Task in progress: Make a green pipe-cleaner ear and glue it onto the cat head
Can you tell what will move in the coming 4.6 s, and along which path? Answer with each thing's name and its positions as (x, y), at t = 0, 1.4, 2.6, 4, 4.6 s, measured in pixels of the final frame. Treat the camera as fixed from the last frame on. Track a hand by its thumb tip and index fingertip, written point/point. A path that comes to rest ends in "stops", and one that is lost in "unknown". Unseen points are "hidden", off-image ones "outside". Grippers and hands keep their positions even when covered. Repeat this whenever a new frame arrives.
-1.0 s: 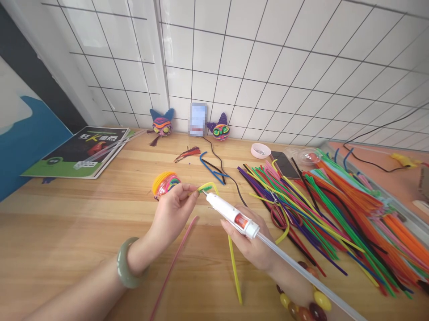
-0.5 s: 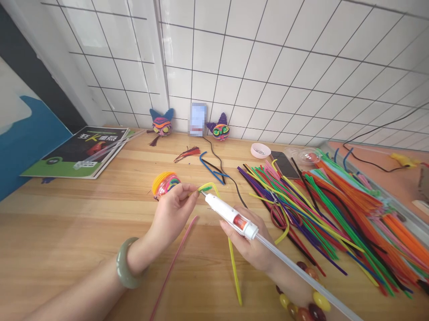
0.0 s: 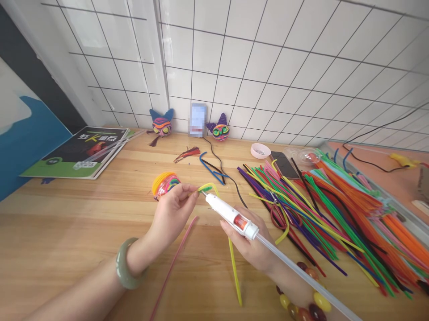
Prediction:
white hot glue gun: (233, 218) (235, 216) (233, 218) (259, 198) (223, 206)
green pipe-cleaner ear: (206, 189) (207, 189) (207, 189) (202, 191) (215, 208)
long yellow pipe cleaner: (231, 243) (231, 242) (231, 243) (227, 228) (238, 246)
left hand: (200, 194)/(198, 191) (200, 194)/(198, 192) (200, 194)/(199, 191) (197, 190)/(193, 189) (211, 204)/(208, 203)
right hand: (225, 223)/(232, 230) (226, 221)/(231, 227) (226, 222)/(230, 228) (251, 203)/(249, 197) (247, 204)/(241, 193)

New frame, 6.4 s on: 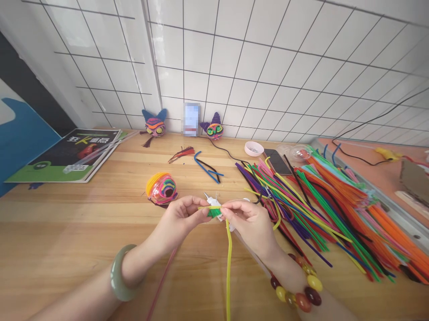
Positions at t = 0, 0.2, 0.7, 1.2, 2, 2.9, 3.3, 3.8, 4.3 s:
green pipe-cleaner ear: (214, 212) (214, 212) (213, 215) (209, 228) (204, 240) (206, 233) (206, 227) (209, 230) (206, 233)
long yellow pipe cleaner: (230, 247) (232, 248) (233, 249) (235, 257) (233, 263) (233, 259) (237, 259) (239, 261) (239, 262)
left hand: (212, 212)/(210, 207) (214, 217)/(213, 205) (211, 212)/(211, 212) (213, 216)/(213, 222) (211, 228)/(211, 234) (214, 223)/(212, 231) (214, 215)/(212, 222) (215, 219)/(215, 225) (213, 221)/(213, 230)
right hand: (223, 209)/(221, 210) (226, 208)/(223, 208) (224, 210)/(221, 210) (220, 220)/(216, 221) (216, 228)/(211, 231) (217, 222)/(211, 213) (219, 217)/(212, 212) (218, 219)/(216, 226) (217, 224)/(215, 230)

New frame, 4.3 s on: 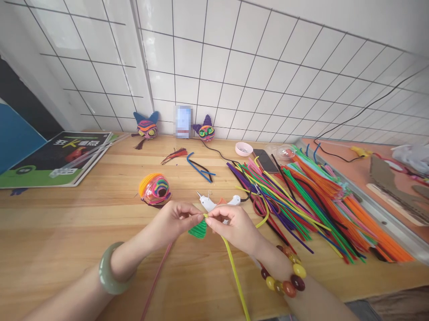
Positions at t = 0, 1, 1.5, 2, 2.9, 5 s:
white hot glue gun: (213, 205) (213, 205) (213, 205) (213, 205) (227, 212) (232, 214)
green pipe-cleaner ear: (198, 229) (193, 216) (189, 211) (179, 203) (185, 204) (186, 212)
long yellow pipe cleaner: (229, 253) (219, 248) (224, 221) (228, 217) (235, 206) (238, 207)
left hand: (205, 217)/(205, 226) (195, 203)/(199, 208) (189, 197)/(191, 196) (177, 187)/(177, 189) (183, 190)/(186, 192) (188, 196)/(190, 199)
right hand: (208, 220)/(207, 226) (209, 218)/(209, 228) (226, 199)/(221, 201) (226, 215)/(214, 206) (217, 221)/(217, 216) (222, 220)/(224, 227)

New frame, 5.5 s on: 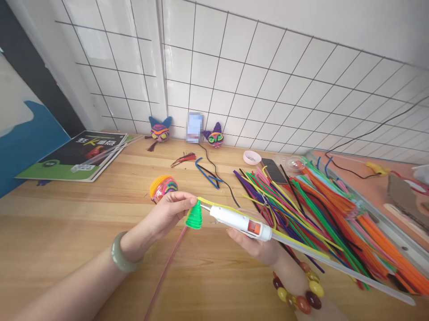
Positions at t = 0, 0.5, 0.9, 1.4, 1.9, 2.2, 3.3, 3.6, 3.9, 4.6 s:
white hot glue gun: (241, 223) (240, 224) (241, 224) (240, 226) (231, 231) (225, 235) (214, 231) stops
green pipe-cleaner ear: (194, 217) (193, 215) (194, 217) (193, 216) (191, 213) (182, 197) (200, 222) (201, 221) (202, 220) (203, 216)
long yellow pipe cleaner: (247, 215) (246, 214) (246, 215) (246, 216) (240, 217) (224, 209) (243, 248) (237, 256) (232, 256) (227, 253)
left hand: (196, 200)/(198, 203) (196, 199)/(198, 201) (197, 200)/(198, 202) (196, 199)/(198, 202) (194, 197)/(195, 199) (181, 185)/(184, 184) (203, 208)/(206, 215) (204, 207)/(207, 213) (203, 205)/(207, 210) (203, 204)/(207, 210)

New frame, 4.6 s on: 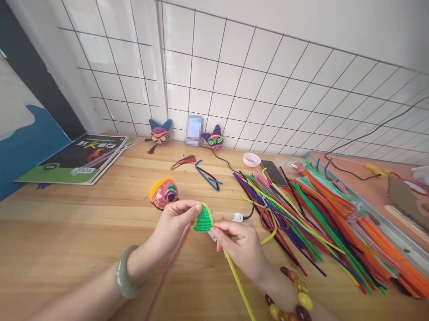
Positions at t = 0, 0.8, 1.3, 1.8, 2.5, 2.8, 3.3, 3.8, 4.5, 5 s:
right hand: (214, 229)/(208, 236) (213, 227)/(208, 234) (213, 226)/(206, 227) (214, 224)/(210, 231) (216, 224)/(213, 232) stops

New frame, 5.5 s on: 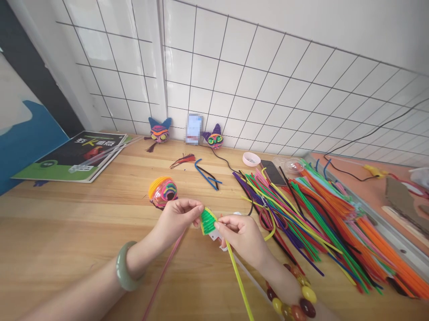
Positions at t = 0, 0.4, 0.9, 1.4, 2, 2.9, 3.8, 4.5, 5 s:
left hand: (208, 207)/(207, 211) (208, 207)/(206, 211) (207, 207)/(207, 211) (208, 207)/(206, 211) (210, 211)/(207, 210) (207, 209)/(205, 209) (205, 206)/(206, 208) (205, 208)/(206, 208) (216, 228)/(215, 224)

